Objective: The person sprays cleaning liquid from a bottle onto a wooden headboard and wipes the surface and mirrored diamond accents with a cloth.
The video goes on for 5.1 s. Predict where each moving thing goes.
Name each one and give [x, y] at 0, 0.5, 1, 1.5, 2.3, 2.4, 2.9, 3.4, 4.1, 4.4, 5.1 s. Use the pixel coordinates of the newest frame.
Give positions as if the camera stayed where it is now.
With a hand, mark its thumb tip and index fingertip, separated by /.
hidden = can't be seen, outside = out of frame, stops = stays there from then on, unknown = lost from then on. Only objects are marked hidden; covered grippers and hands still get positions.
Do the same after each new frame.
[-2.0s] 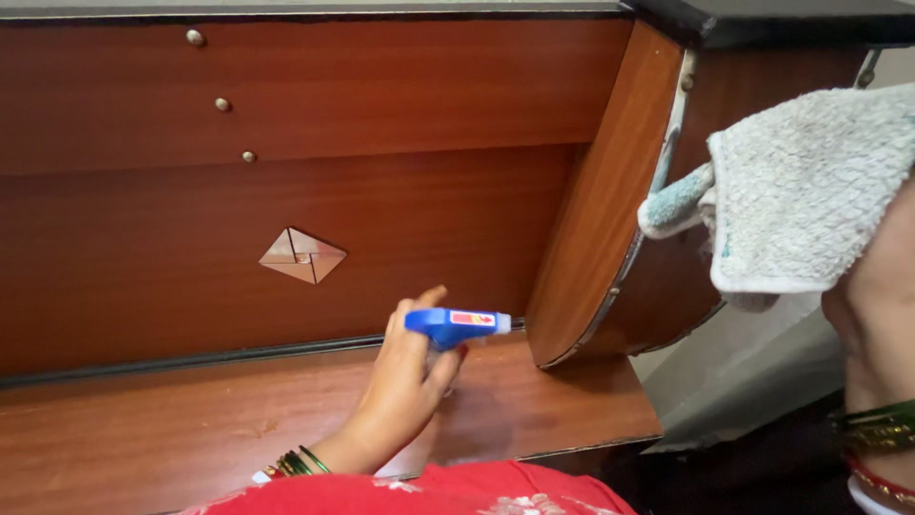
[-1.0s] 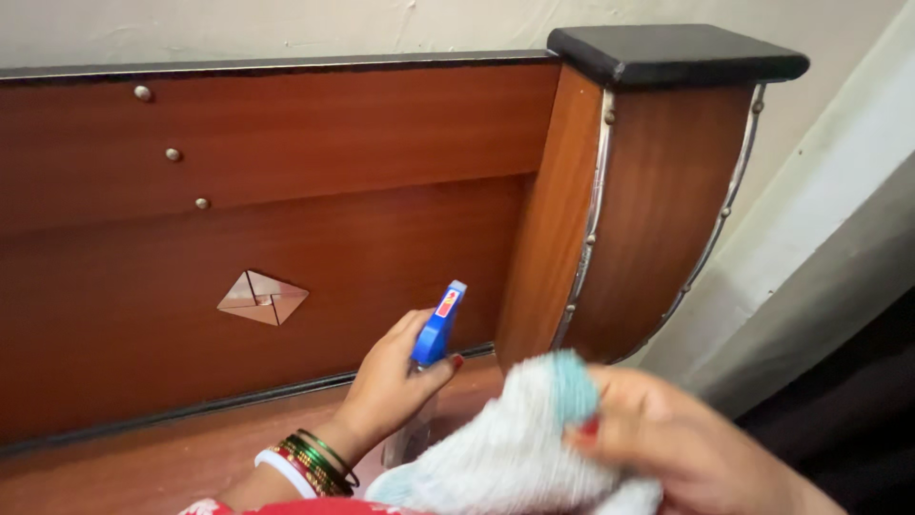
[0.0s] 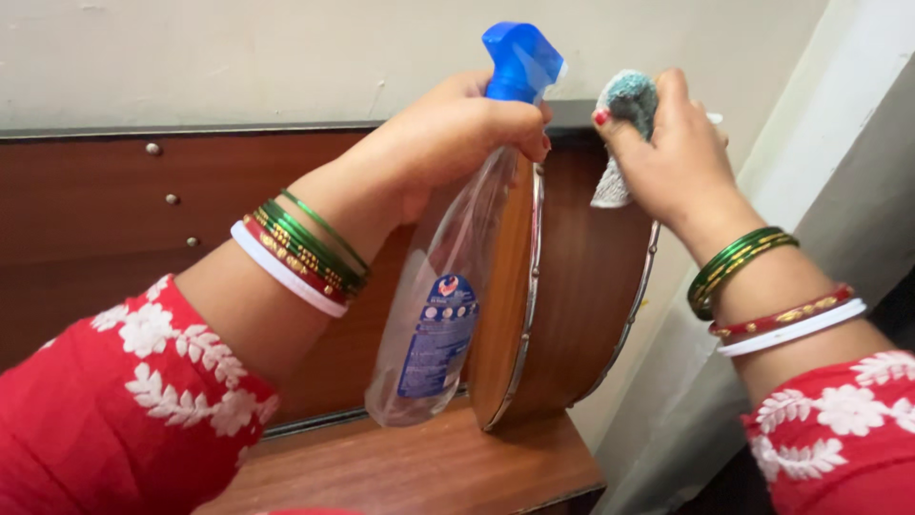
clear spray bottle with blue trigger head: [457, 243] [471, 218] [455, 237] [455, 244] [470, 243] [474, 252] [476, 246] [448, 273] [352, 312] [325, 320] [321, 335]
white and teal cloth: [623, 132] [628, 127] [638, 128] [638, 132] [649, 129] [647, 127] [628, 114] [597, 105] [486, 276] [433, 314] [465, 365]
left hand: [537, 122]/[543, 121] [556, 112]/[548, 121] [547, 137]/[538, 149] [542, 145]/[534, 159] [562, 161]/[547, 164] [568, 162]/[553, 168] [560, 146]/[540, 155] [507, 170]/[527, 159] [402, 290]/[432, 243] [368, 324]/[383, 283] [349, 353]/[372, 292]
right hand: [599, 119]/[642, 100] [620, 108]/[637, 107] [641, 108]/[655, 114] [640, 115]/[657, 117] [648, 119]/[662, 115] [646, 115]/[663, 114] [629, 101]/[649, 98] [602, 69]/[586, 76] [476, 188]/[443, 159] [382, 205]/[378, 193] [408, 247]/[404, 272]

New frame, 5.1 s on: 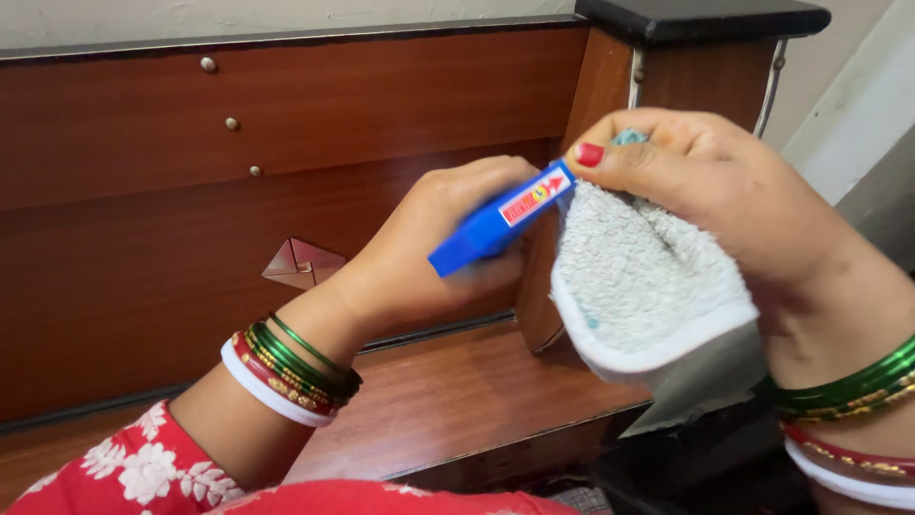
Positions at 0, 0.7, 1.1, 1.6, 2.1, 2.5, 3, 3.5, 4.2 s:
clear spray bottle with blue trigger head: [493, 243] [511, 221] [573, 164] [559, 158] [560, 161] [552, 168] [475, 235] [430, 255] [467, 179]
white and teal cloth: [643, 272] [787, 55] [769, 49] [771, 57] [797, 55] [773, 41] [587, 40] [682, 8] [684, 19]
left hand: [520, 261]/[550, 201] [583, 161]/[583, 151] [673, 55]/[661, 66] [662, 69]/[647, 74] [662, 66]/[648, 74] [649, 60]/[640, 76] [541, 155]/[542, 146] [481, 206]/[489, 184] [548, 77]/[541, 83]
right hand: [592, 156]/[572, 184] outside [737, 86]/[780, 14] [787, 79]/[788, 30] [804, 66]/[832, 18] [778, 28]/[788, 20] [590, 31]/[586, 44] outside/[692, 13] [688, 11]/[688, 20]

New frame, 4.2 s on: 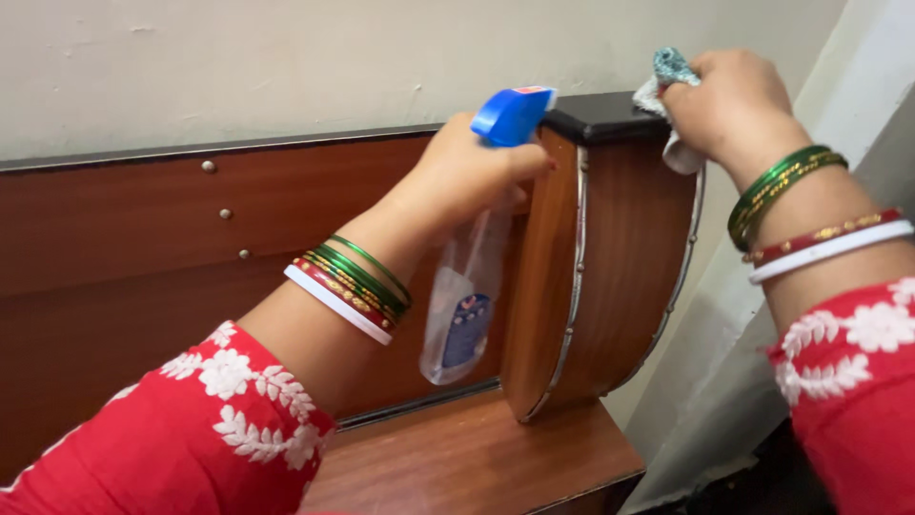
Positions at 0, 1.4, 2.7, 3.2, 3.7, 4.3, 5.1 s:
clear spray bottle with blue trigger head: [475, 246] [463, 338] [433, 421] [411, 453] [412, 448] [413, 445] [416, 439]
white and teal cloth: [669, 100] [627, 65] [554, 235] [634, 303] [609, 187] [635, 180] [638, 301]
left hand: [548, 156]/[541, 159] [530, 247]/[520, 259] [492, 373]/[489, 349] [457, 412]/[448, 388] [450, 404]/[442, 380] stops
right hand: [672, 94]/[673, 100] [620, 77]/[635, 75] [548, 257]/[564, 231] [621, 311]/[655, 290] [621, 217]/[623, 181] [648, 214]/[646, 169] [604, 328]/[654, 289]

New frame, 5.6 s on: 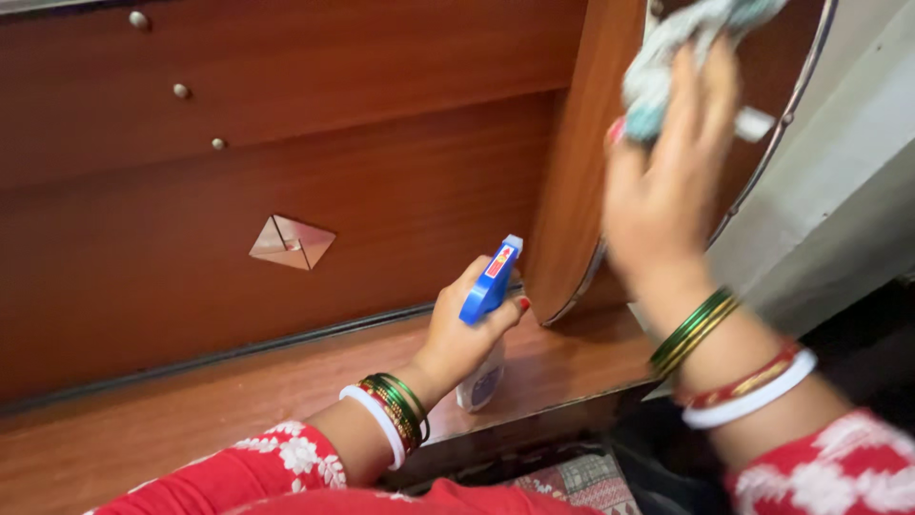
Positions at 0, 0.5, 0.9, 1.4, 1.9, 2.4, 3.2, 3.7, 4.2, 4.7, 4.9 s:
white and teal cloth: [675, 60] [664, 196] [764, 48] [781, 34] [659, 20] [660, 107] [756, 5] [722, 183] [775, 41] [641, 289] [623, 298]
right hand: [630, 134]/[688, 60] [590, 241]/[669, 189] [709, 84]/[788, 30] [725, 73]/[801, 19] [576, 84]/[675, 4] [571, 172]/[665, 103] [658, 61]/outside [631, 212]/[684, 181] [714, 103]/[811, 30] [635, 279]/[634, 272] [617, 292]/[616, 285]

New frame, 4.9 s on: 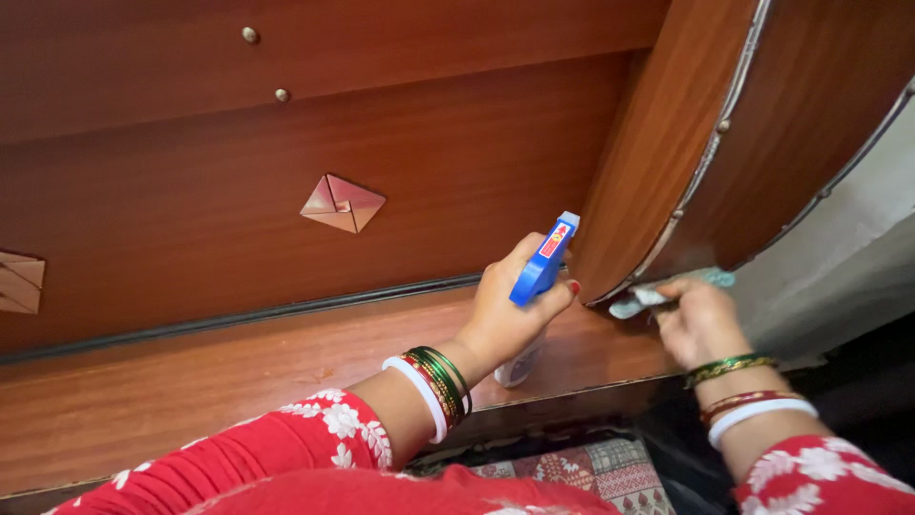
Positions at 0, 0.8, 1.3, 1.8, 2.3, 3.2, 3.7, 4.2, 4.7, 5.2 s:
clear spray bottle with blue trigger head: [529, 313] [559, 311] [558, 316] [550, 322] [524, 333] [493, 300] [477, 296] [480, 288] [556, 245] [555, 265]
white and teal cloth: [672, 290] [716, 289] [668, 309] [647, 281] [811, 79] [829, 7] outside [748, 97] [755, 89] outside
left hand: [572, 287]/[559, 259] [607, 286]/[595, 261] [604, 298]/[596, 266] [590, 297]/[584, 266] [565, 303]/[558, 277] [540, 287]/[542, 256] [522, 284]/[522, 264] [524, 282]/[534, 258] [612, 197]/[595, 186] [610, 209]/[607, 187]
right hand: [666, 284]/[665, 276] [722, 274]/[723, 270] [659, 305]/[657, 285] [650, 278]/[640, 260] [692, 158]/[846, 39] [742, 108]/[799, 9] [724, 54]/outside [699, 162]/[713, 93] [778, 153]/[756, 77] [714, 74]/outside

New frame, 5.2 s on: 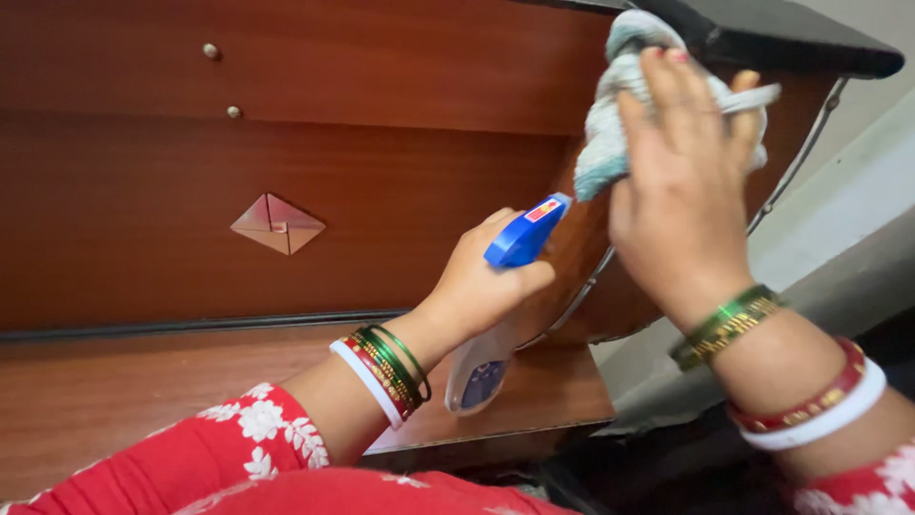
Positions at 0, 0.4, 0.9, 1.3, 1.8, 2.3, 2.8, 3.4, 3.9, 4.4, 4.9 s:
clear spray bottle with blue trigger head: [495, 315] [425, 340] [400, 343] [405, 334] [400, 330] [406, 327] [413, 325] [415, 332] [405, 334] [393, 340] [402, 336]
white and teal cloth: [636, 107] [601, 225] [623, 221] [593, 236] [539, 312] [600, 315] [660, 104] [594, 260] [663, 21] outside [502, 26]
left hand: [546, 269]/[542, 249] [471, 319]/[476, 292] [441, 313]/[446, 295] [446, 310]/[449, 288] [442, 316]/[445, 288] [439, 293]/[441, 273] [449, 307]/[451, 284] [453, 310]/[454, 285] [444, 311]/[444, 286] [434, 323]/[430, 296] [437, 317]/[436, 291]
right hand: [632, 172]/[622, 103] [552, 265]/[565, 229] [582, 252]/[589, 223] [555, 267]/[568, 243] [508, 344]/[518, 324] [567, 354]/[566, 345] [669, 131]/[658, 94] [569, 277]/[566, 255] [681, 55]/[681, 24] [350, 57]/outside [544, 77]/[542, 18]

